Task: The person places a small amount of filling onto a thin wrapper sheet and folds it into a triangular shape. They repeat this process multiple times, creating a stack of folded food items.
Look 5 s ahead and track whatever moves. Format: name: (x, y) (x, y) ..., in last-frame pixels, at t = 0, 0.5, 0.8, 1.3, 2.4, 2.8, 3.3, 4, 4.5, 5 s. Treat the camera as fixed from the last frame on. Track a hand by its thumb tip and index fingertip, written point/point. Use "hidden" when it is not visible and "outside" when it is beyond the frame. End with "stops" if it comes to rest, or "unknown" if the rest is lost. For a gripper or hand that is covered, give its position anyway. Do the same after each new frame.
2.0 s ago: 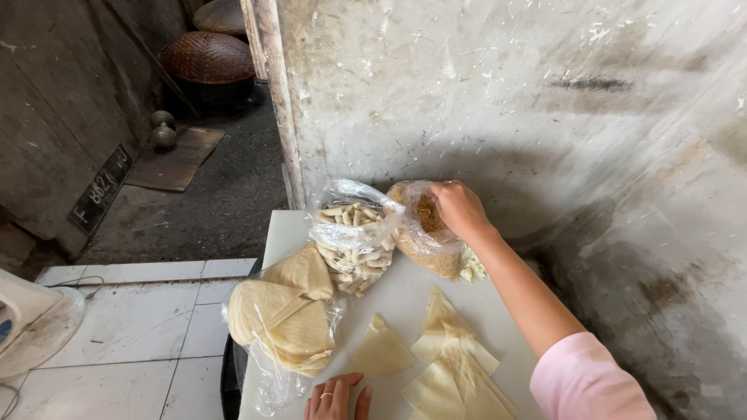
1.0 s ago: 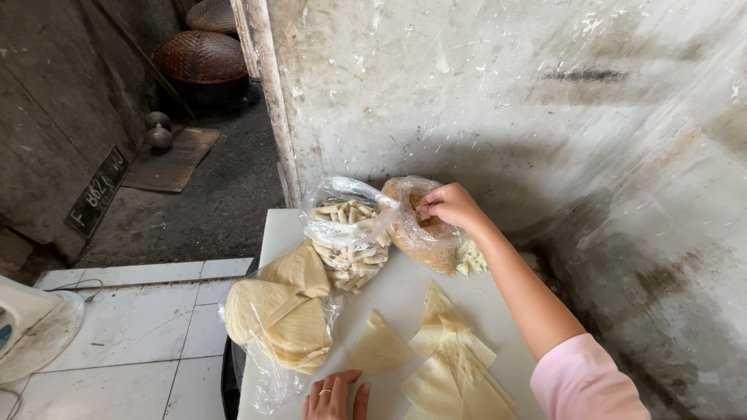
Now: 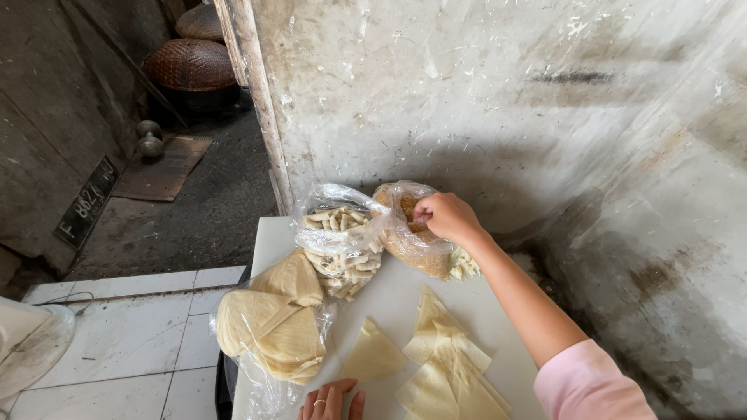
small pale flat scoop: (418, 224) (418, 218) (423, 209) (400, 296) (373, 346) (375, 350) hidden hidden hidden (374, 355)
left hand: (361, 392)/(349, 382) (358, 389)/(348, 379) (350, 380)/(337, 370) (348, 367)/(335, 368) stops
right hand: (425, 216)/(416, 220) (424, 215)/(421, 214) (432, 208)/(432, 208) (411, 294)/(408, 291) (381, 340)/(380, 336) (384, 348)/(385, 344) (372, 343)/(362, 336) (372, 356)/(365, 355) (376, 358)/(370, 354) (381, 352)/(374, 349)

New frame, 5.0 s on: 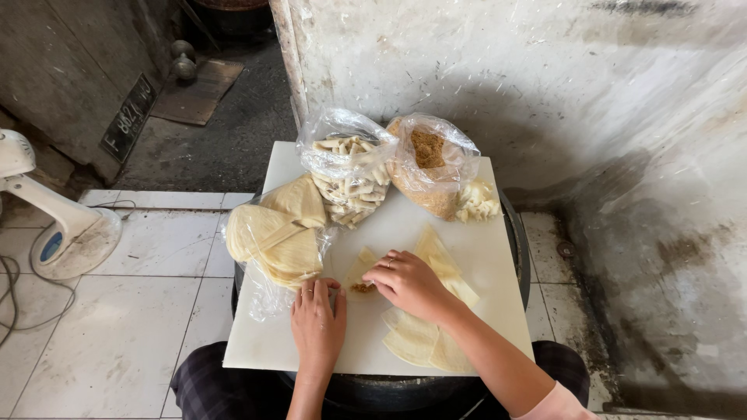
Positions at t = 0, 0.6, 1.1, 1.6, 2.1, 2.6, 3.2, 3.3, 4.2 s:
triangular pastry wrapper: (361, 278) (361, 278) (361, 278) (357, 290) (355, 289) (356, 292) (358, 295) (357, 295) (351, 287)
small pale flat scoop: (365, 283) (376, 262) (384, 252) stops
left hand: (341, 291)/(333, 288) (342, 293)/(335, 292) (337, 301)/(331, 295) (340, 311)/(330, 298) (342, 323)/(337, 304) (347, 316)/(345, 310) (348, 316)/(346, 315) (349, 315)/(347, 314) (345, 304)/(342, 301)
right hand: (374, 282)/(367, 279) (385, 264)/(382, 256) (378, 264)/(385, 262) (377, 284)/(382, 280) (375, 286)/(380, 282) (362, 279)/(363, 274) (366, 285)/(368, 269) (362, 283)/(364, 270) (360, 312)/(363, 302)

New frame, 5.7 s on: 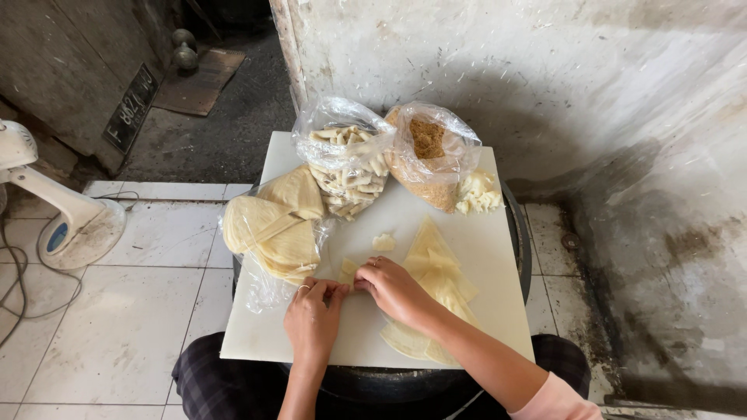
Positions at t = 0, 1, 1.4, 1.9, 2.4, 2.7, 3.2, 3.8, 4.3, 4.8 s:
triangular pastry wrapper: (349, 276) (346, 278) (345, 279) (343, 276) (336, 274) (333, 267) (334, 275) (327, 271) hidden hidden
left hand: (345, 287)/(337, 290) (341, 288)/(335, 289) (338, 289)/(332, 289) (334, 278)/(327, 276) (332, 280)/(323, 272) (335, 281)/(322, 270) (341, 288)/(324, 264) (332, 273)/(322, 260) (306, 130)/(307, 110) (396, 218)/(404, 216)
right hand: (365, 285)/(360, 284) (363, 291)/(357, 284) (367, 279)/(355, 274) (374, 284)/(354, 266) (374, 283)/(350, 266) (366, 274)/(342, 251) (351, 277)/(343, 255) (448, 196)/(457, 180) (476, 186)/(491, 169) (500, 189)/(508, 184)

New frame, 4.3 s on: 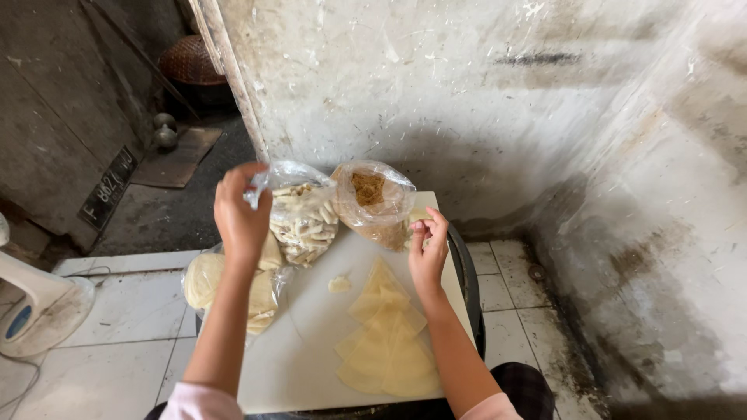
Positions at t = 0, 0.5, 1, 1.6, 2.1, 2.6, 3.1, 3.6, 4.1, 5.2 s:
triangular pastry wrapper: (411, 362) (411, 362) (411, 362) (400, 349) (431, 346) (460, 298) (290, 327) stops
small pale flat scoop: (340, 283) (340, 283) (340, 283) (340, 283) (340, 283) (340, 283) (340, 283) (344, 287) (387, 183) (383, 190)
left hand: (263, 188)/(263, 172) (349, 257)/(356, 254) (354, 261)/(355, 257) (381, 290)/(378, 279) (393, 390)/(395, 361) (388, 400)/(392, 368) (300, 324)/(289, 316) (313, 331)/(299, 328) (306, 331)/(297, 332) (310, 332)/(301, 325)
right hand: (419, 224)/(429, 208) (447, 226)/(454, 221) (436, 218)/(439, 215) (404, 381)/(405, 369) (454, 351)/(451, 348) (487, 291)/(481, 288) (342, 300)/(336, 291) (347, 288)/(351, 280) (392, 180)/(390, 174) (388, 187)/(387, 184)

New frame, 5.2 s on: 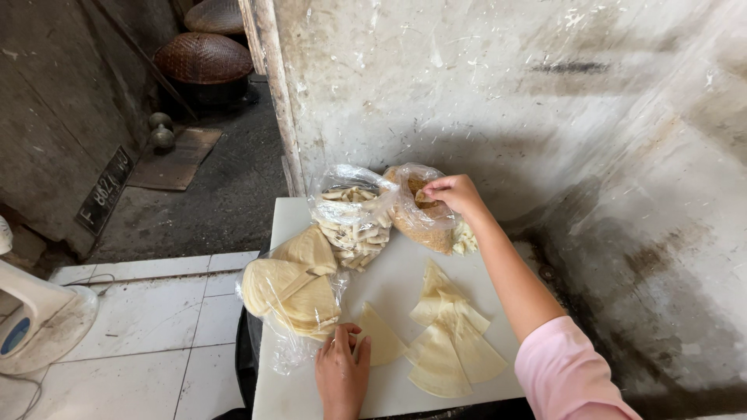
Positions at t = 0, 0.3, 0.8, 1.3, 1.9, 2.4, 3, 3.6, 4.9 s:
triangular pastry wrapper: (379, 338) (379, 338) (379, 338) (379, 338) (379, 338) (372, 337) (368, 330) (368, 323) (367, 332)
small pale flat scoop: (423, 196) (420, 204) (424, 196) (386, 298) (377, 332) (392, 302) stops
left hand: (366, 339)/(356, 333) (367, 339)/(356, 334) (369, 339)/(355, 333) (369, 351)/(352, 324) (357, 349)/(345, 326) (368, 358)/(353, 327) (364, 346)/(360, 341) (364, 336)/(362, 332) (367, 343)/(358, 342)
right hand: (428, 193)/(425, 190) (419, 201)/(416, 198) (431, 195)/(428, 192) (394, 294)/(388, 291) (384, 330)/(376, 326) (397, 323)/(402, 312) (385, 340)/(385, 328) stops

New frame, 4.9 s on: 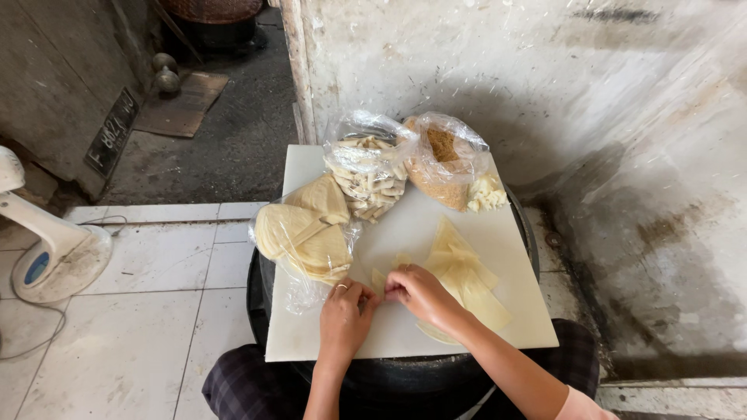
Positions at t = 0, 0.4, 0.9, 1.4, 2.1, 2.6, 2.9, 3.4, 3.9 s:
triangular pastry wrapper: (379, 286) (378, 285) (377, 265) (388, 111) hidden hidden hidden hidden hidden
triangular pastry wrapper: (488, 309) (488, 309) (488, 309) (488, 309) (488, 309) (471, 299) (499, 274) (389, 269) (388, 279)
left hand: (376, 299)/(367, 297) (367, 285)/(354, 273) (364, 286)/(353, 273) (367, 288)/(360, 281) (383, 300)/(378, 288) (430, 332)/(424, 297) (426, 330)/(424, 305) (379, 299)/(357, 279) (402, 311)/(389, 288)
right hand: (392, 294)/(392, 289) (410, 307)/(391, 277) (394, 272)/(382, 258) (407, 120)/(404, 112) (447, 352)/(445, 339) (467, 316)/(460, 312) (524, 273)/(515, 270) (414, 281)/(408, 274) (408, 255)/(408, 250)

